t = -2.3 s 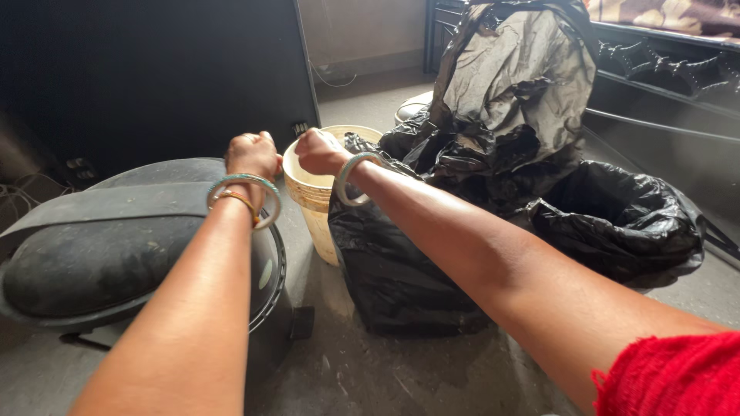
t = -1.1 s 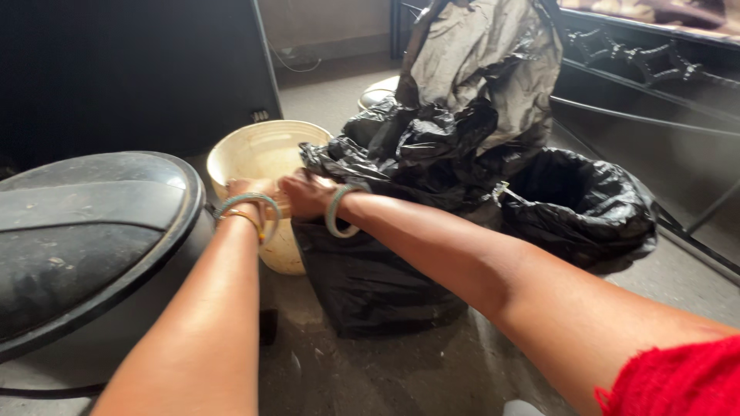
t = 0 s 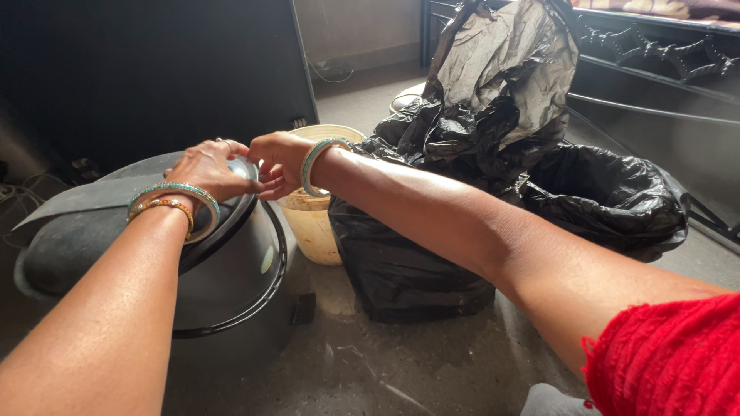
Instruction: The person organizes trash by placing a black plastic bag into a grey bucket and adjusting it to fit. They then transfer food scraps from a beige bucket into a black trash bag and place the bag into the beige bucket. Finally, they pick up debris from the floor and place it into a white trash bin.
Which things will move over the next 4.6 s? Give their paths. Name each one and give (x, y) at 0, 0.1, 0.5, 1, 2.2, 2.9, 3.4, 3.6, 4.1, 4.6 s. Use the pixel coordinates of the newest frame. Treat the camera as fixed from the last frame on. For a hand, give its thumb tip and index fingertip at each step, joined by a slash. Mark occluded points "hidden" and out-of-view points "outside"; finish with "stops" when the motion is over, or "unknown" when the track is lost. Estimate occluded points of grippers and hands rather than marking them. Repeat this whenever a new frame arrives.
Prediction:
dark grey round bin lid: (110, 225) (102, 221) (58, 189) (1, 117) outside outside outside outside outside outside
left hand: (262, 196)/(250, 157) (265, 207)/(245, 145) (187, 141)/(156, 88) outside/(2, 87) outside outside outside outside (23, 175)/outside outside
right hand: (250, 159)/(258, 171) (248, 149)/(260, 164) (205, 86)/(212, 100) (74, 38)/(91, 36) outside (62, 323)/outside (19, 320)/outside (17, 304)/outside (91, 352)/(61, 302) (84, 355)/(78, 302)

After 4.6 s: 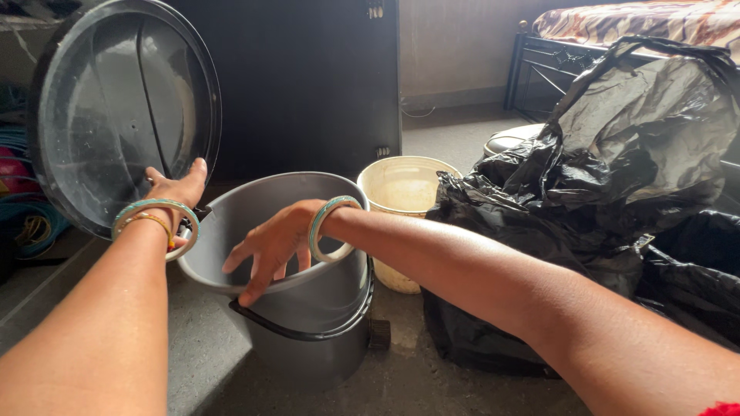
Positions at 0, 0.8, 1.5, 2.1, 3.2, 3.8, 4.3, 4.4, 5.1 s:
dark grey round bin lid: (125, 121) (174, 147) (157, 118) (252, 165) (310, 232) stops
beige plastic bucket: (402, 208) (402, 208) (402, 208) (402, 208) (402, 208) (426, 220) (414, 222) (413, 223) (402, 222)
left hand: (201, 165)/(141, 171) (207, 78)/(225, 82) (212, 71)/(156, 87) (370, 142)/(371, 161) (363, 142)/(345, 169) (333, 144)/(309, 166) (343, 199)/(311, 201) (347, 204)/(313, 203) (346, 199)/(325, 185)
right hand: (248, 307)/(230, 270) (268, 261)/(264, 227) (319, 259)/(301, 237) (365, 207)/(355, 196) (399, 187)/(393, 181) (379, 233)/(378, 223) (390, 242)/(379, 236) (395, 246)/(381, 240) (390, 218)/(383, 194)

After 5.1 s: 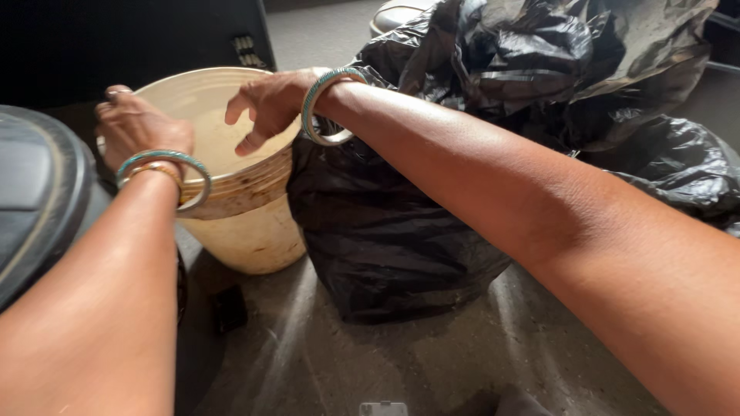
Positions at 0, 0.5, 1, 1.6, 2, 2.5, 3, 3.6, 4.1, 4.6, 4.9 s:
beige plastic bucket: (225, 173) (232, 182) (237, 178) (228, 170) (244, 163) (236, 159) (226, 160) (214, 162) (209, 163) (213, 159) (231, 163)
handful of food scraps: hidden hidden hidden hidden (267, 208) (267, 208) (264, 203) (274, 208) (281, 216) (284, 230) (281, 236)
left hand: (175, 131)/(128, 108) (170, 132)/(142, 121) (196, 138)/(151, 118) (156, 122)/(121, 93) (151, 113)/(152, 123) (164, 126)/(163, 109) (163, 118)/(163, 107) (165, 111)/(166, 108) (166, 115)/(165, 109) (177, 130)/(148, 91) (178, 138)/(139, 88)
right hand: (244, 157)/(233, 118) (220, 149)/(214, 130) (227, 178)/(223, 168) (225, 216)/(217, 215) (243, 186)/(227, 185) (272, 174)/(256, 170) (265, 175)/(274, 171) (277, 187)/(250, 174) (308, 201)/(304, 200) (286, 241)/(291, 224) (296, 259)/(294, 233)

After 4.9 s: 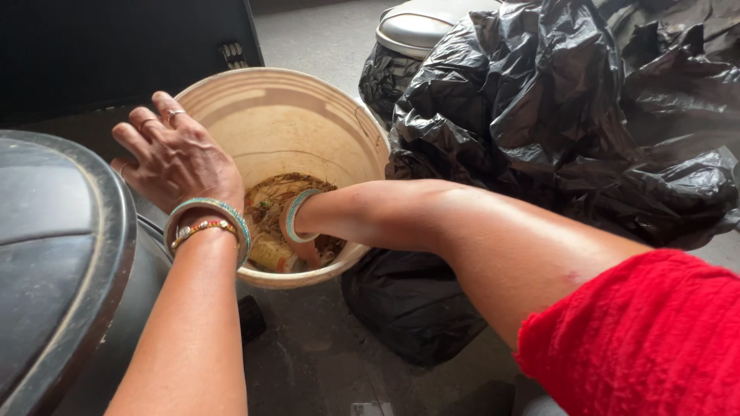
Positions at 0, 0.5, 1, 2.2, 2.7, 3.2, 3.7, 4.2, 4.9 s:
beige plastic bucket: (283, 179) (284, 179) (270, 178) (249, 248) stops
empty black plastic bag: (543, 98) (543, 98) (543, 98) (543, 98) (543, 98) (520, 145) (517, 98) (433, 29) outside
handful of food scraps: (318, 248) (320, 248) (304, 216) (437, 107) hidden hidden hidden hidden hidden
left hand: (198, 150)/(155, 97) (201, 150)/(156, 91) (210, 162)/(165, 100) (331, 109)/(328, 98) (325, 118)/(323, 107) (378, 74)/(377, 64) (474, 72)/(404, 11) outside outside/(169, 13)
right hand: (324, 269)/(315, 241) (324, 253)/(318, 235) (286, 229)/(283, 221) (365, 106)/(370, 102) (359, 159)/(368, 157) (412, 133)/(387, 76) (456, 11)/outside outside outside

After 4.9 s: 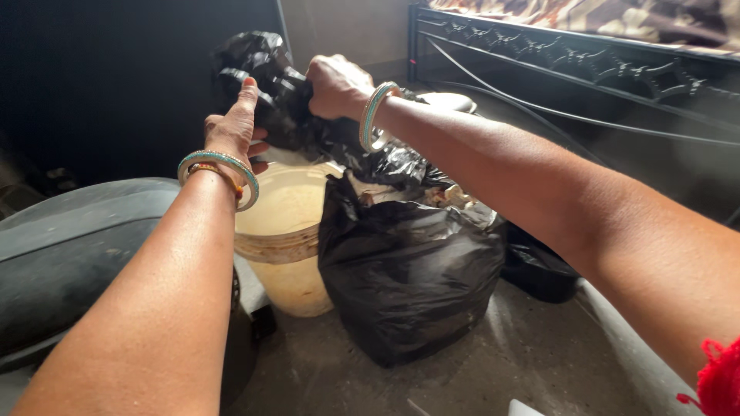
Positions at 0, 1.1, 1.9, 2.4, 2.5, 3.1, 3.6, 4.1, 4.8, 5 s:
dark grey round bin lid: (81, 254) outside outside outside outside outside stops
empty black plastic bag: (306, 110) (216, 123) (107, 218) (94, 238) (92, 245) (32, 217) (71, 235) (95, 218) (15, 266) outside
left hand: (256, 85)/(249, 118) (127, 168)/(107, 145) outside outside outside outside outside (20, 237)/(19, 243) outside outside
right hand: (322, 99)/(316, 94) (212, 86)/(206, 83) (169, 253)/(162, 270) (164, 266)/(148, 284) (145, 248)/(140, 257) (116, 291)/(103, 286) (181, 286)/(170, 287) (158, 279)/(152, 276) (36, 197)/(35, 198) (79, 265)/(87, 250)

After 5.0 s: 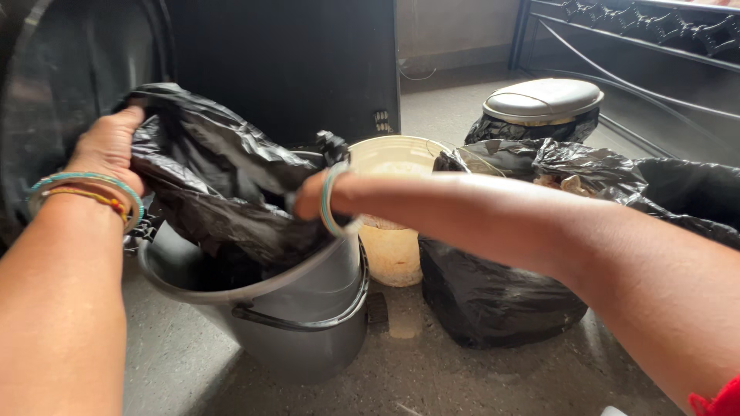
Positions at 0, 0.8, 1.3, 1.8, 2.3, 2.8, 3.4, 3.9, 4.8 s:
empty black plastic bag: (225, 185) (226, 209) (228, 198) (238, 202) (239, 206) (252, 212) (232, 213) (245, 209) (258, 216)
left hand: (141, 98)/(155, 106) (128, 163)/(139, 169) (171, 106)/(173, 110) (109, 89)/(124, 98) (151, 110)/(155, 119) (202, 187)/(148, 195) (118, 224)/(112, 222) (127, 227)/(114, 223) (134, 218)/(119, 210)
right hand: (242, 208)/(244, 199) (307, 173)/(285, 165) (238, 192)/(239, 153) (291, 215)/(230, 212) (277, 348)/(203, 339) (263, 353)/(207, 330) (207, 246)/(216, 219) (232, 330)/(209, 284) (253, 346)/(253, 335)

